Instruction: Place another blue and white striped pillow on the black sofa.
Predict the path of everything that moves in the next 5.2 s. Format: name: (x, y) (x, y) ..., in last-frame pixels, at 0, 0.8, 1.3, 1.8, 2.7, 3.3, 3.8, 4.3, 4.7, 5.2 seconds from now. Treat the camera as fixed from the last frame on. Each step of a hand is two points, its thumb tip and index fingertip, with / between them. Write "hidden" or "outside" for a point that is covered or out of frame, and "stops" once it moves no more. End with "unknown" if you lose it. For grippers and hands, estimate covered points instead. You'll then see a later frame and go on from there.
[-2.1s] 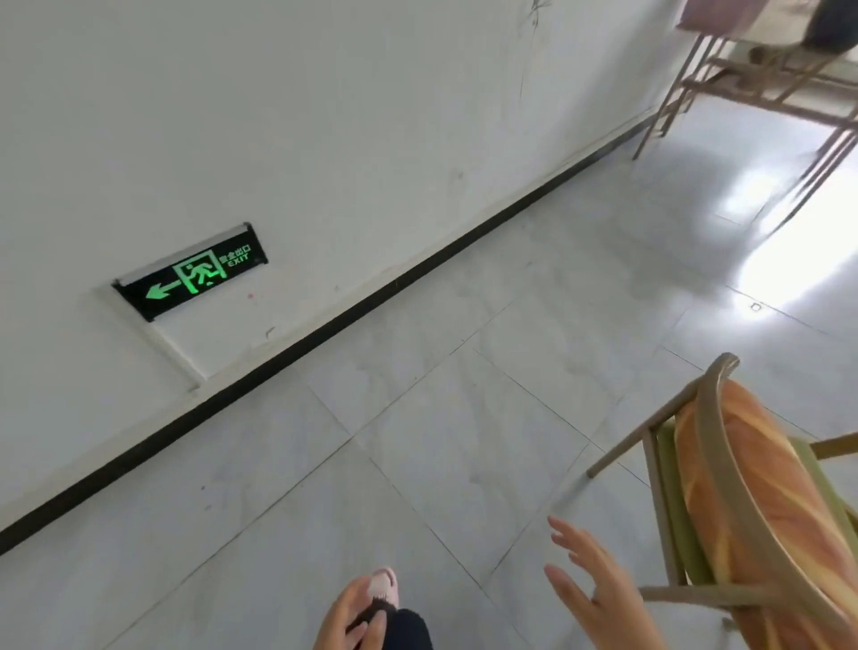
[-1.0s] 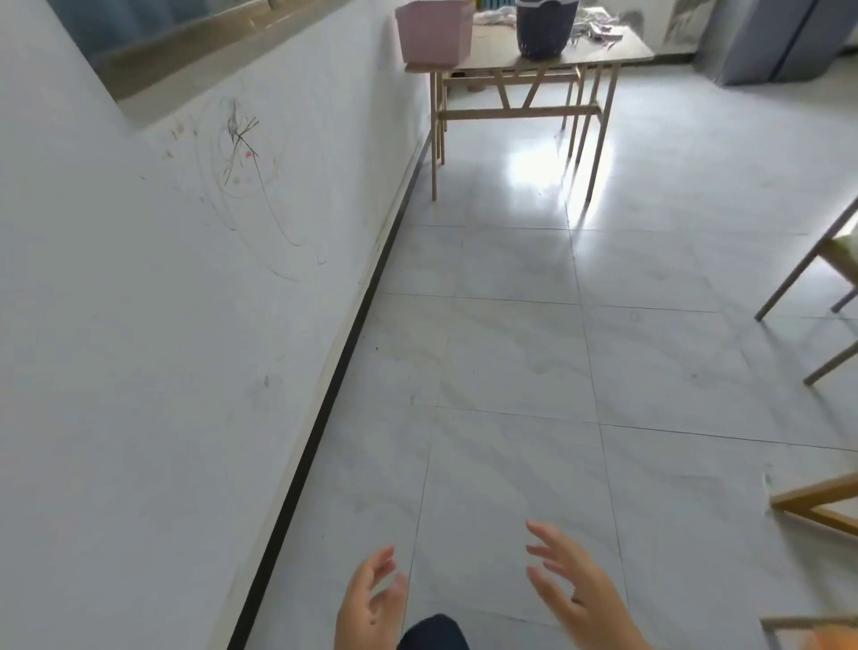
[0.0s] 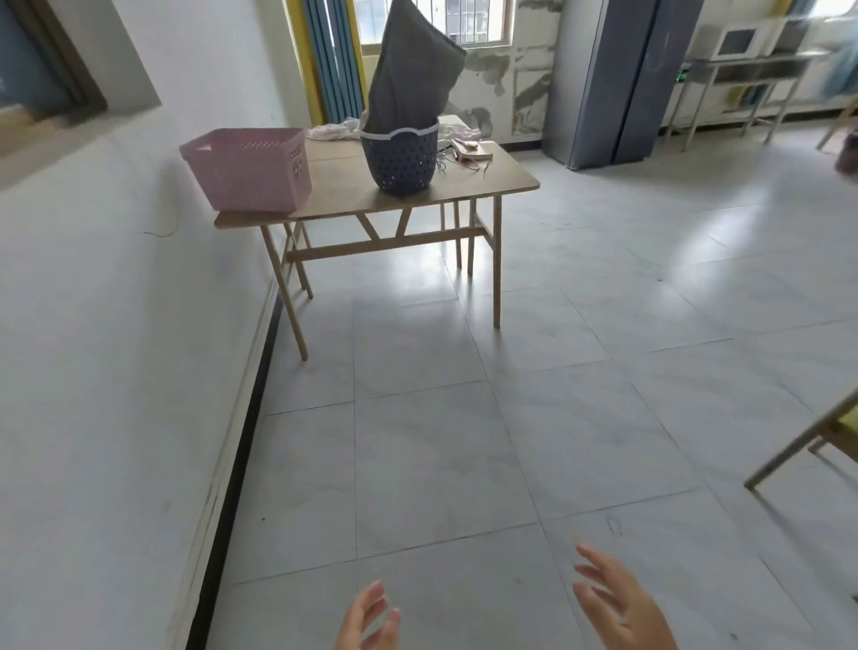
blue and white striped pillow with gray back: (410, 78) (410, 78) (410, 78) (405, 75) (408, 33) (403, 63) (404, 102) (400, 113) (405, 87) (370, 80)
left hand: (398, 609)/(391, 578) (379, 275)/(380, 268) (384, 176)/(381, 170) (381, 87)/(369, 82) (391, 24)/(374, 22) (400, 96)/(398, 72) (380, 89)/(358, 85) (362, 108)/(345, 122) (351, 87)/(361, 87) (321, 85)/(327, 107)
right hand: (563, 589)/(564, 551) (464, 268)/(454, 242) (446, 165)/(444, 159) (428, 84)/(439, 78) (428, 37)/(435, 43) (425, 49)/(424, 50) (419, 85)/(419, 86) (419, 90)/(431, 103) (427, 84)/(440, 80) (360, 56)/(367, 62)

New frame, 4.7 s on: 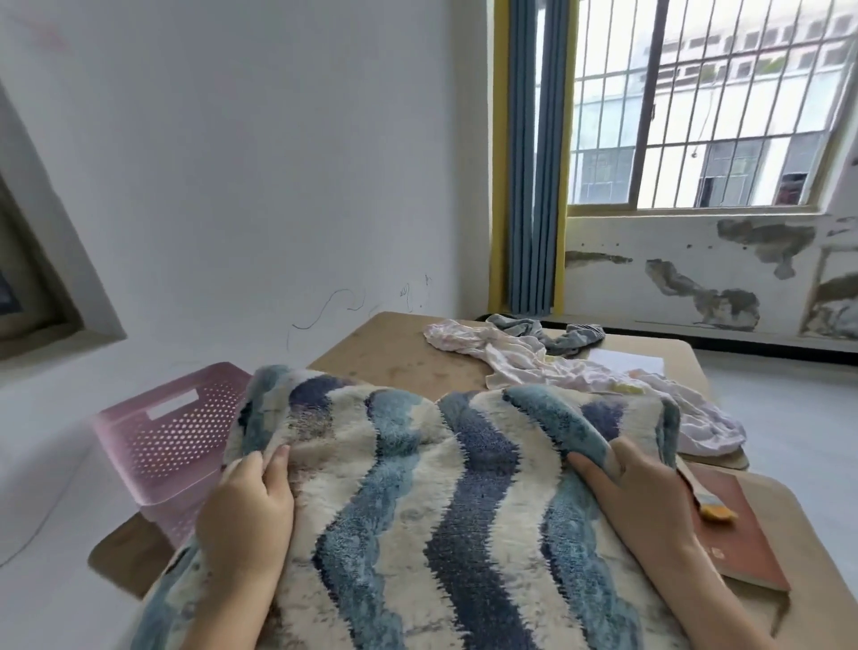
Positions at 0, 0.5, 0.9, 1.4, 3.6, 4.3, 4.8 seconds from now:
blue and white striped pillow with gray back: (442, 523) outside hidden hidden hidden hidden hidden
left hand: (289, 457)/(279, 498) outside unknown
right hand: (568, 456)/(618, 482) (244, 449)/(298, 444) outside unknown

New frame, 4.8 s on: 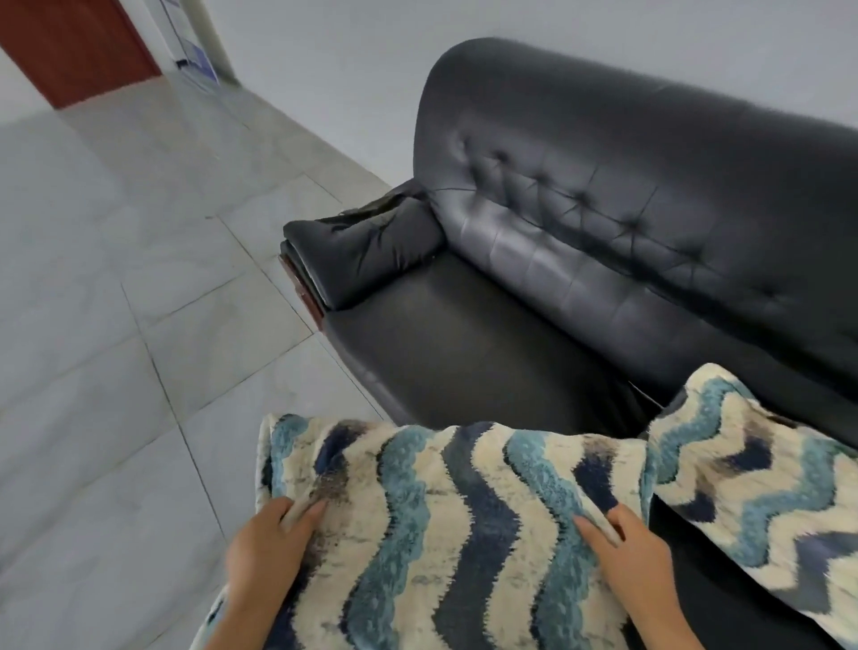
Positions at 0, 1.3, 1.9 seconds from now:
blue and white striped pillow with gray back: (449, 550) (506, 273) (509, 285)
left hand: (322, 491)/(300, 525) (480, 267)/(479, 263) (494, 273)/(497, 265)
right hand: (574, 518)/(613, 545) (525, 292)/(548, 306) (519, 288)/(540, 285)

